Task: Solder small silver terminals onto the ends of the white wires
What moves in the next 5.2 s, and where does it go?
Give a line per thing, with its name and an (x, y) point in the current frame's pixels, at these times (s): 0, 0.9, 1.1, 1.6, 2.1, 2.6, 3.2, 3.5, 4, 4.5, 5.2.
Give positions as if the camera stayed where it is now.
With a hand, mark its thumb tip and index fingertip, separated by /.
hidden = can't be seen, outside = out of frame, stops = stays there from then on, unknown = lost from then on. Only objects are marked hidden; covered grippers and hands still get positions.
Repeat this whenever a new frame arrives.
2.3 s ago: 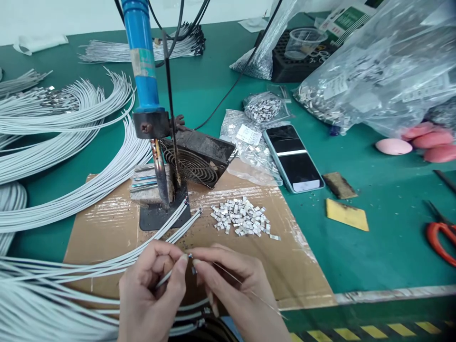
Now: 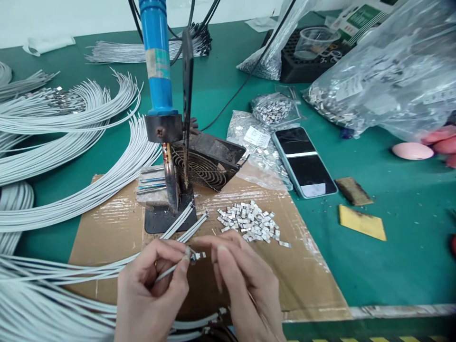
white wire: (165, 274) (150, 245) (150, 242) stops
small silver terminal: (199, 256) (177, 223) (177, 220) stops
left hand: (192, 258)/(187, 268) (173, 228)/(170, 236) (172, 225)/(169, 233) (173, 222)/(170, 227) (172, 219)/(170, 226) (167, 218)/(168, 226) (166, 219)/(167, 227) (167, 219)/(168, 228) (169, 219)/(165, 227) (174, 223)/(170, 228) (171, 222)/(169, 228)
right hand: (217, 244)/(195, 239) (197, 235)/(198, 254) (197, 232)/(196, 249) (198, 230)/(197, 247) (198, 227)/(199, 245) (198, 227)/(199, 245) (197, 226)/(196, 246) (198, 226)/(198, 246) (197, 224)/(196, 247) (194, 224)/(197, 245) (193, 224)/(193, 243)

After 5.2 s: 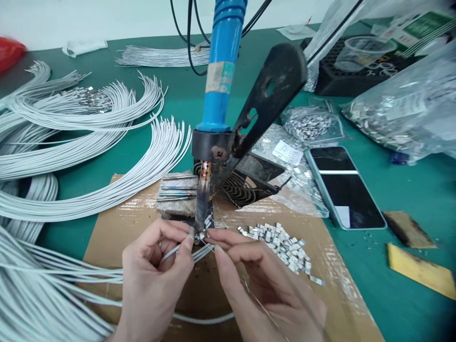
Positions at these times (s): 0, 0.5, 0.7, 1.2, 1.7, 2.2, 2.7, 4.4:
white wire: (170, 254) (169, 255) (169, 255) (170, 256) (171, 258) (178, 293) (203, 302) (227, 306)
small silver terminal: (201, 236) (201, 237) (201, 237) (201, 237) (202, 237) (211, 264) (219, 290) (237, 290)
thin solder wire: (257, 302) (257, 302) (256, 303) (253, 302) (255, 301) (283, 327) (282, 332) outside
left hand: (192, 237)/(191, 245) (194, 239)/(193, 248) (194, 239)/(193, 248) (189, 239)/(191, 249) (189, 239)/(191, 249) (201, 268)/(198, 274) (219, 301)/(204, 306) (232, 319)/(223, 334)
right hand: (219, 246)/(220, 269) (216, 245)/(219, 267) (216, 245)/(217, 264) (216, 247)/(216, 264) (218, 246)/(219, 266) (244, 252)/(233, 285) (223, 271)/(228, 304) (273, 273)/(264, 271)

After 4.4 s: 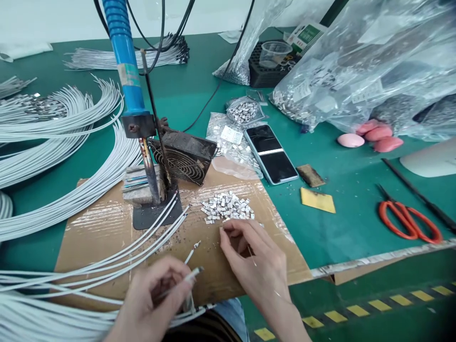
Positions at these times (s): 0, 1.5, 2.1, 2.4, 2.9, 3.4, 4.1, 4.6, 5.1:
thin solder wire: (260, 274) (233, 263) (230, 268) (216, 284) (227, 267) (227, 255) (224, 263) (216, 255) (207, 246)
white wire: (187, 278) (165, 276) (180, 257) (172, 254) (156, 260) (155, 257) (156, 254) (149, 241) (142, 232)
small silver terminal: hidden (192, 269) (191, 265) (187, 258) (181, 246) (182, 245) (184, 243) (177, 226) (168, 216)
left hand: (193, 265)/(191, 282) (192, 261)/(178, 278) (193, 252)/(181, 279) (181, 245)/(176, 260) (183, 247)/(177, 253) (184, 247)/(176, 254) (181, 248)/(175, 255) (172, 231)/(167, 237) (163, 221)/(160, 226)
right hand: (227, 229)/(222, 229) (181, 266)/(186, 276) (185, 255)/(182, 270) (184, 258)/(172, 258) (187, 241)/(179, 245) (184, 237)/(179, 244) (191, 236)/(178, 235) (199, 227)/(199, 245) (188, 220)/(188, 237)

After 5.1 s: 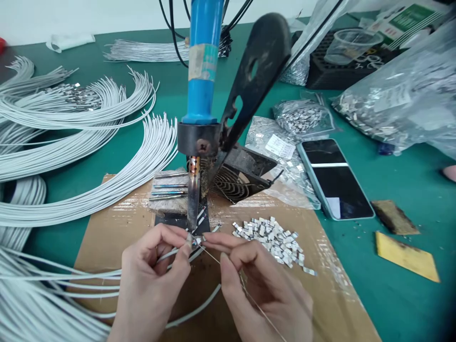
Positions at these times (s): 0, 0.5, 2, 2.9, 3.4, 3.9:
thin solder wire: (254, 303) (252, 290) (255, 296) stops
white wire: (167, 256) (165, 247) (160, 246) stops
small silver terminal: (198, 241) (195, 233) stops
left hand: (191, 246)/(188, 253) (188, 237)/(185, 245) (185, 234)/(181, 243) (190, 234)/(183, 243) (188, 235)/(182, 243) (185, 235)/(182, 245)
right hand: (224, 253)/(226, 281) (217, 243)/(221, 268) (214, 241)/(216, 266) stops

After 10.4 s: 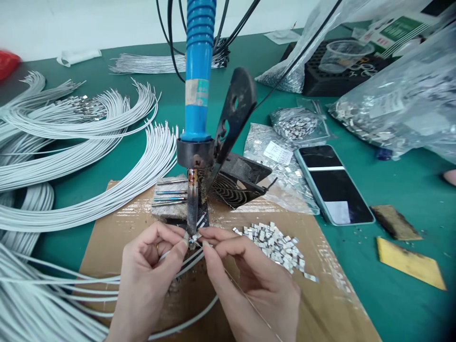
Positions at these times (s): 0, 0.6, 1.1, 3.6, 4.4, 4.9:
thin solder wire: (249, 301) (248, 302) (261, 303) hidden (264, 316) (267, 329)
white wire: (165, 256) (165, 255) (169, 270) outside stops
small silver terminal: (195, 237) (195, 237) (200, 249) outside stops
yellow sponge pad: (410, 262) (410, 262) (410, 262) (386, 286) (190, 270) (231, 266)
left hand: (189, 238)/(185, 252) (190, 236)/(185, 250) (197, 257)/(189, 265) (190, 316)/(185, 325) (174, 257)/(182, 252) (179, 265)/(178, 260)
right hand: (207, 245)/(208, 265) (207, 244)/(209, 265) (223, 240)/(216, 248) (379, 263)/(411, 262) (211, 256)/(217, 268) (249, 252)/(263, 255)

